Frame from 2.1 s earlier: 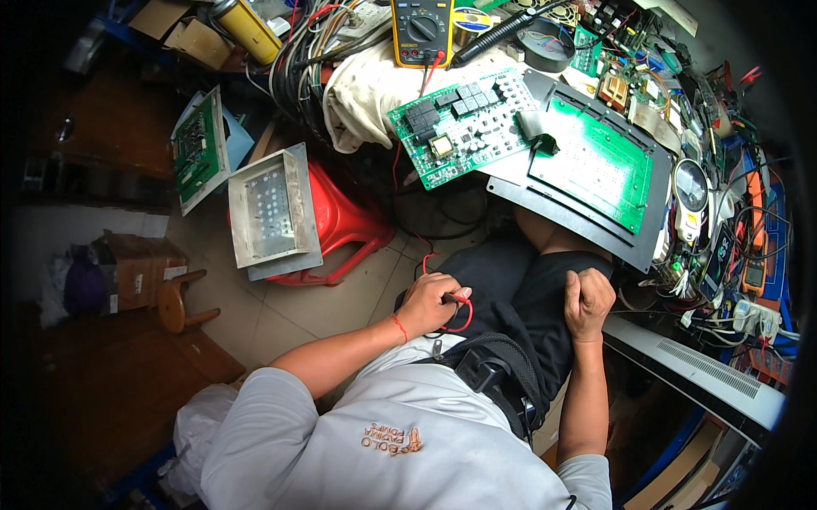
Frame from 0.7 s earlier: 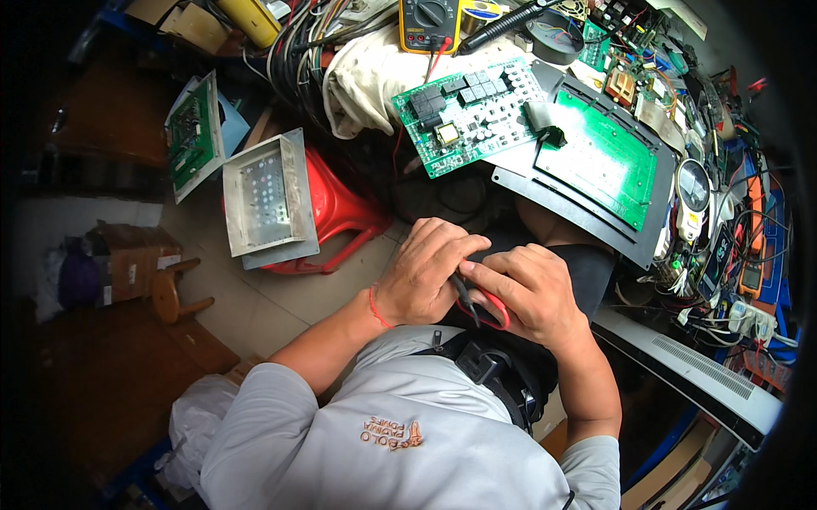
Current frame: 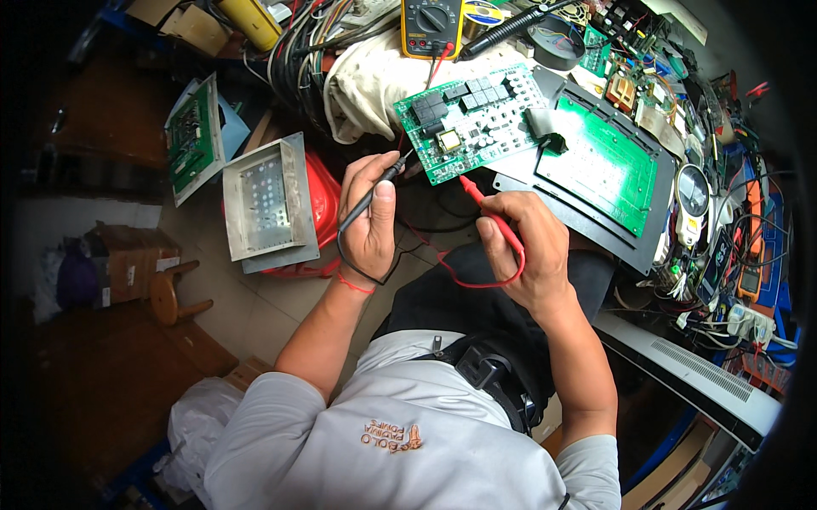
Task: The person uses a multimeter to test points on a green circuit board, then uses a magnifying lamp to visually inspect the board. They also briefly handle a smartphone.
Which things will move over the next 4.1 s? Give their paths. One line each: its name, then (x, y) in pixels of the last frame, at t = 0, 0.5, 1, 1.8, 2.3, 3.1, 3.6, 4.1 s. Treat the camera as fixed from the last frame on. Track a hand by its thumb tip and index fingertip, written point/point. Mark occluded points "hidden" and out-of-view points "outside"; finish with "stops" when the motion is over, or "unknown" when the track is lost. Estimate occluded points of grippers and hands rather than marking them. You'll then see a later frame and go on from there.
red multimeter probe: (486, 208) (475, 193) (470, 194) (465, 192) stops
black multimeter probe: (378, 189) (378, 180) (388, 190) (405, 196) stops
left hand: (382, 184)/(394, 156) (392, 172)/(394, 160) (410, 178)/(405, 168) (423, 182)/(420, 169) stops
right hand: (479, 221)/(490, 205) (474, 201)/(477, 182) (470, 204)/(473, 186) (459, 204)/(465, 180) stops

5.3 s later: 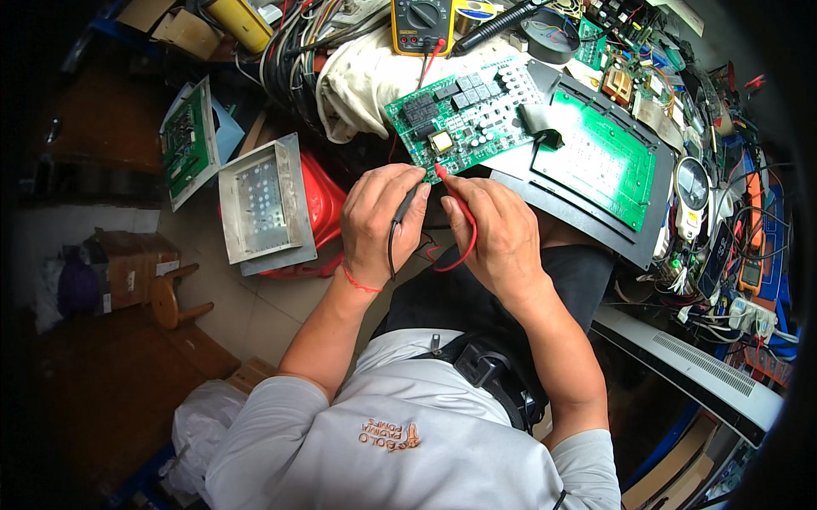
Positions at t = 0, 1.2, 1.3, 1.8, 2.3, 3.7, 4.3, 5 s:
red multimeter probe: (453, 193) (452, 194) (452, 194) (457, 256) (473, 303) (513, 285) stops
black multimeter probe: (407, 201) hidden hidden (412, 265) (455, 305) (491, 271) stops

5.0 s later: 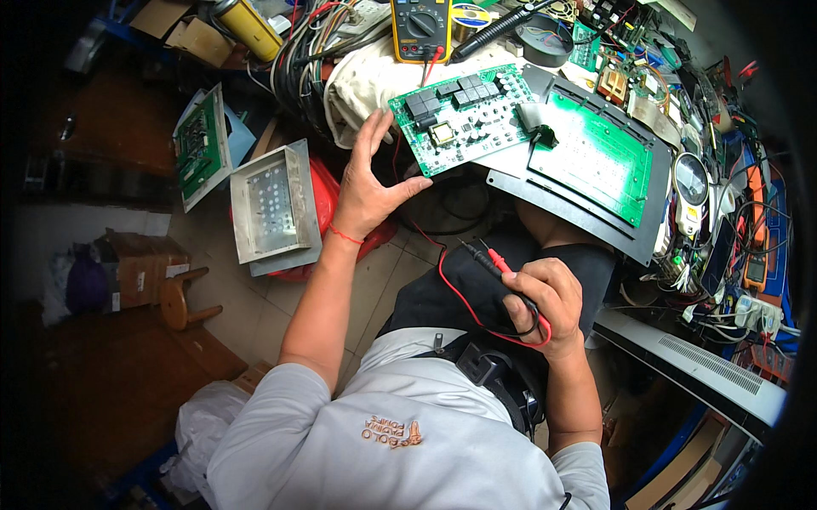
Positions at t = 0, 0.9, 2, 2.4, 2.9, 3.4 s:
red multimeter probe: (512, 277) (545, 257) (566, 268) stops
black multimeter probe: (490, 264) (527, 246) (554, 258) stops
left hand: (431, 185)/(376, 109) (401, 189)/(373, 152) (460, 321)/(418, 333) stops
right hand: (499, 294)/(509, 277) (540, 278)/(548, 262) (566, 279)/(567, 267) stops

